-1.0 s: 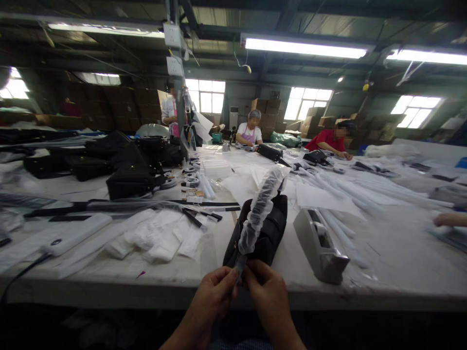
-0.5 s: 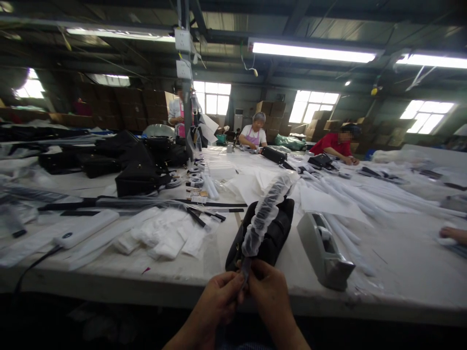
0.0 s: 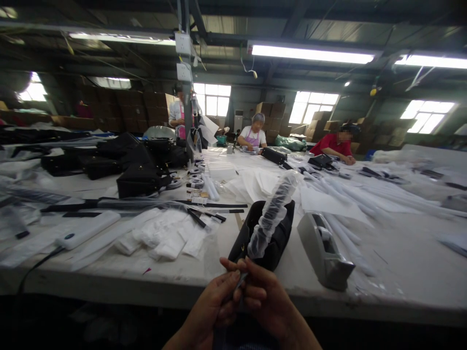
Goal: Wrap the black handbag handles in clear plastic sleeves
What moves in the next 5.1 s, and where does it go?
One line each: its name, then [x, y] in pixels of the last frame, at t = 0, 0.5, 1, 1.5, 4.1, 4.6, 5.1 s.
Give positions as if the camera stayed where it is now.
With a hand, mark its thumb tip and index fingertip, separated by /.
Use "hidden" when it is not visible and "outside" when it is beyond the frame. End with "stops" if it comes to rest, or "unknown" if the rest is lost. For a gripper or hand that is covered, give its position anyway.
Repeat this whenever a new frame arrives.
black handbag: [264, 236] [261, 244] [258, 246] [269, 258] hidden hidden hidden
black handbag: [140, 181] [140, 181] [140, 181] [140, 181] [131, 163] [207, 170] [285, 231]
left hand: [242, 269]/[242, 285] [245, 281]/[247, 293] [244, 297]/[243, 311] [229, 273]/[231, 281] [139, 159]/[138, 157] [200, 156]/[190, 152] [310, 232]/[310, 211]
right hand: [247, 257]/[224, 263] [289, 230]/[280, 219] [280, 164]/[272, 171] [290, 162]/[287, 180] unknown

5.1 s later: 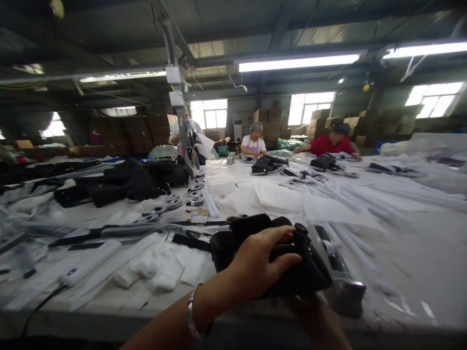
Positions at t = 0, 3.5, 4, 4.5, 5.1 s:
black handbag: [271, 261] [275, 286] stops
black strap with clear plastic sleeve: hidden [218, 278] [184, 271] [173, 332] outside
left hand: [298, 261]/[297, 235] [216, 273]/[228, 264] [138, 240]/[155, 225] [94, 340]/[129, 296] outside/[172, 336]
right hand: [299, 279]/[285, 266] [252, 289]/[243, 281] unknown

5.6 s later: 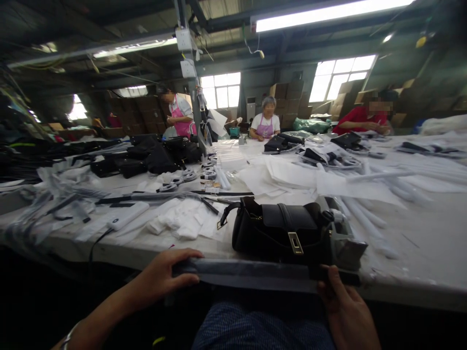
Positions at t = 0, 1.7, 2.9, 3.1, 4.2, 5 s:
black strap with clear plastic sleeve: [244, 274] [186, 226] [231, 218] [240, 210] [256, 179] hidden
left hand: [196, 277]/[203, 259] [148, 210]/[142, 198] [204, 194]/[205, 195] [209, 199]/[205, 214] [314, 193]/[316, 194] [312, 203]/[302, 205]
right hand: [326, 269]/[322, 268] [252, 279]/[243, 267] unknown

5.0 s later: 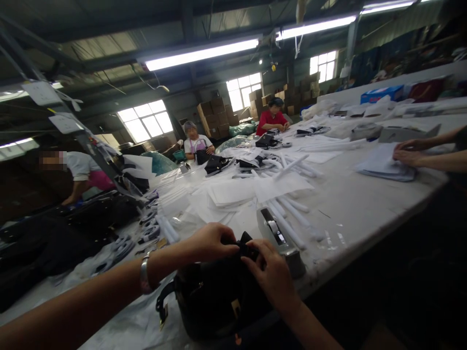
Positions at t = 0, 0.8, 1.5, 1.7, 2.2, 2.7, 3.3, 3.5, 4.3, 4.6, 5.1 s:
black handbag: [219, 292] [223, 292] [223, 295] [222, 294] [223, 294] [229, 297] [230, 301] [231, 302] [231, 301] stops
left hand: [239, 249]/[235, 249] [247, 247]/[241, 257] [250, 251]/[245, 258] [249, 250]/[243, 256] [246, 249]/[241, 254] [251, 261]/[251, 249] [252, 265]/[255, 253] [255, 267]/[257, 256] [254, 265]/[254, 253] [254, 265]/[254, 253] [254, 261]/[253, 250]
right hand: [247, 256]/[247, 246] [249, 255]/[249, 243] [248, 259]/[248, 246] [249, 257]/[249, 244] [250, 257]/[251, 246] [259, 263]/[257, 262] [257, 256]/[256, 254] [261, 258]/[261, 259] [310, 275]/[307, 278] [308, 275]/[306, 278] [295, 270]/[286, 259]

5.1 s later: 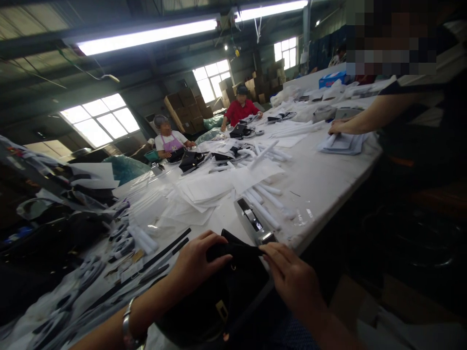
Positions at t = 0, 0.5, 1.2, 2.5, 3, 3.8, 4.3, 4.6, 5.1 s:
black handbag: [212, 297] [207, 295] [214, 293] [215, 291] [214, 289] [214, 292] [210, 290] [200, 294] [200, 294]
black strap with clear plastic sleeve: [247, 250] [232, 248] [237, 250] [234, 248] [233, 249] [230, 252] [159, 267] [166, 270] [149, 243]
left hand: [229, 255]/[228, 245] [232, 247]/[224, 251] [234, 254]/[229, 252] [230, 253]/[230, 250] [231, 254]/[232, 248] [232, 253]/[233, 246] [157, 250]/[164, 256] [158, 275]/[172, 266] [137, 249]/[152, 247]
right hand: [268, 254]/[260, 245] [237, 252]/[235, 246] [242, 253]/[240, 250] [239, 253]/[240, 247] [237, 253]/[238, 249] [235, 255]/[236, 252] [211, 251]/[204, 240] [177, 257]/[175, 247] [148, 244]/[169, 247]

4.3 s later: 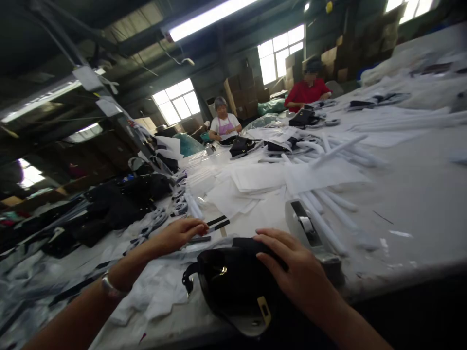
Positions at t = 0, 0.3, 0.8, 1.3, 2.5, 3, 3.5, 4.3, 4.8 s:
black handbag: [252, 289] [241, 284] stops
black strap with clear plastic sleeve: [208, 243] [212, 247] [206, 221] [188, 202] [147, 183] [153, 224] [137, 222] [99, 219] [80, 229]
left hand: [208, 228]/[212, 233] [206, 249]/[216, 244] [197, 224]/[207, 225] [141, 239]/[154, 235] [63, 174]/[79, 177] unknown
right hand: [261, 252]/[254, 236] [224, 241]/[222, 229] [206, 223]/[221, 231] [225, 179]/[237, 193] [145, 193]/[171, 198] [224, 244]/[242, 245] [91, 219]/[106, 190] [43, 240]/[81, 193] outside/[10, 180]

